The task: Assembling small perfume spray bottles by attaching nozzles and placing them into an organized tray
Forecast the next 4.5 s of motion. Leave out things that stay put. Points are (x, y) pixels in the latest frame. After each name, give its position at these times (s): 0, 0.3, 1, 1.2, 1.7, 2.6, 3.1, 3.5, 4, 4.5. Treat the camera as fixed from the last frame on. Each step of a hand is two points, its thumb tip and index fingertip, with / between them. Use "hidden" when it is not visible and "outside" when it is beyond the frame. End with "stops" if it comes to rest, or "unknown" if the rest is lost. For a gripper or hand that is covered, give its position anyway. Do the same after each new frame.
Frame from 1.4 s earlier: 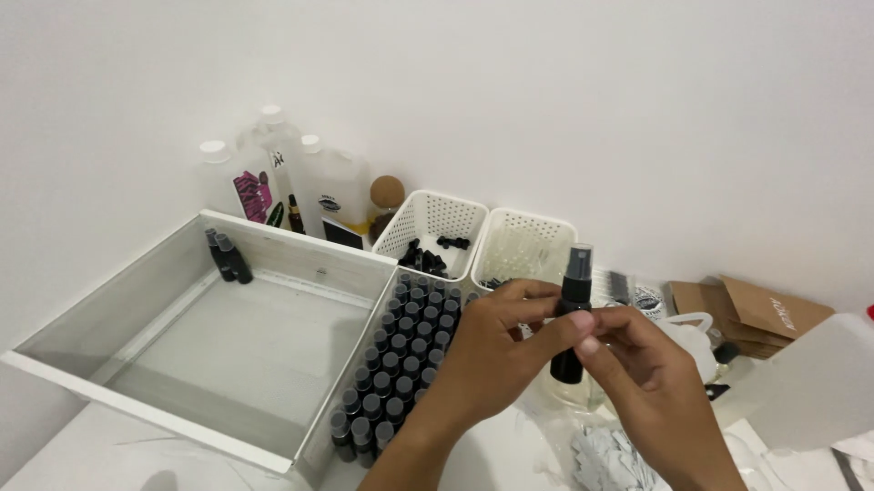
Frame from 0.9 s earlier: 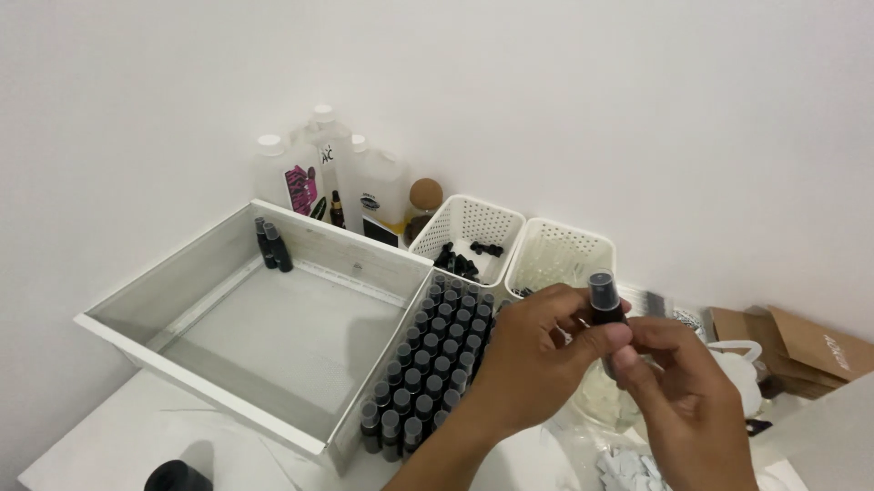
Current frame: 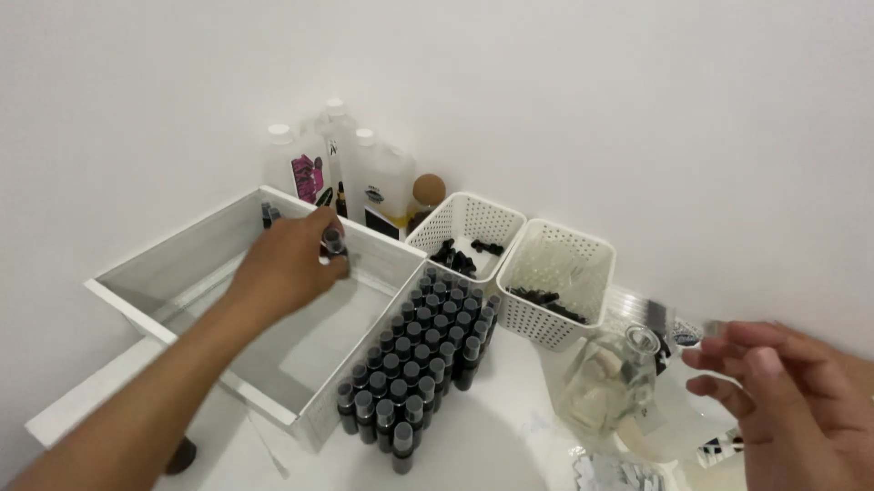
black spray bottle with clear cap: (335, 251) (312, 252) (304, 243) (301, 240) (301, 243) (295, 238) stops
small white sticker label: hidden hidden hidden hidden hidden hidden hidden hidden (607, 352) (606, 323)
left hand: (348, 269)/(337, 249) (301, 249)/(311, 237) (290, 228)/(303, 228) (289, 229)/(301, 229) (300, 218)/(307, 209) (458, 408)/(470, 385) (478, 436)/(489, 420) (536, 470)/(546, 447) (607, 354)/(604, 361) (586, 321)/(577, 326)
right hand: (764, 356)/(737, 336) (781, 360)/(757, 335) (784, 364)/(758, 341) (776, 361)/(749, 339) (779, 366)/(762, 346) (614, 488)/outside (604, 470)/(609, 477) (603, 459)/(600, 461) (612, 357)/(613, 353) (617, 339)/(618, 336)

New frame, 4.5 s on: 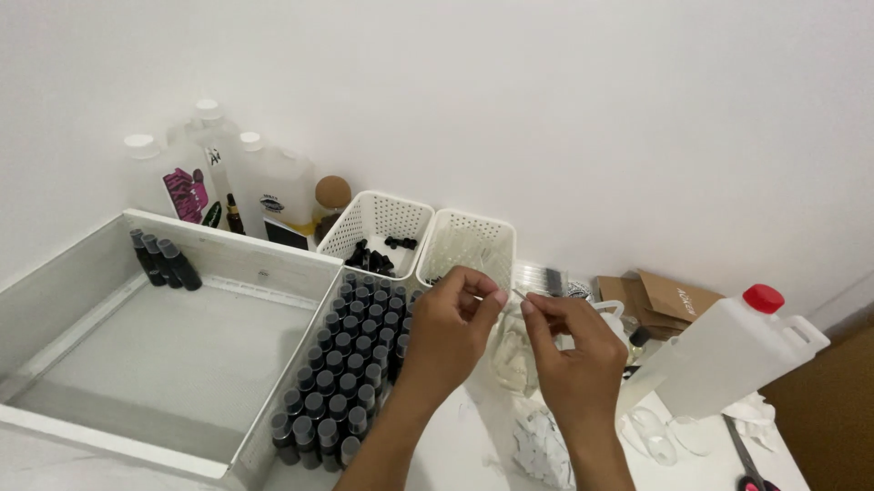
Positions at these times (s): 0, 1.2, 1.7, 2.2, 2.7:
small white sticker label: (518, 293) (537, 295) (539, 294) (543, 299) (542, 302)
left hand: (502, 294)/(495, 300) (521, 308)/(545, 290) stops
right hand: (528, 305)/(529, 302) (539, 304)/(539, 297) (541, 307)/(537, 299) stops

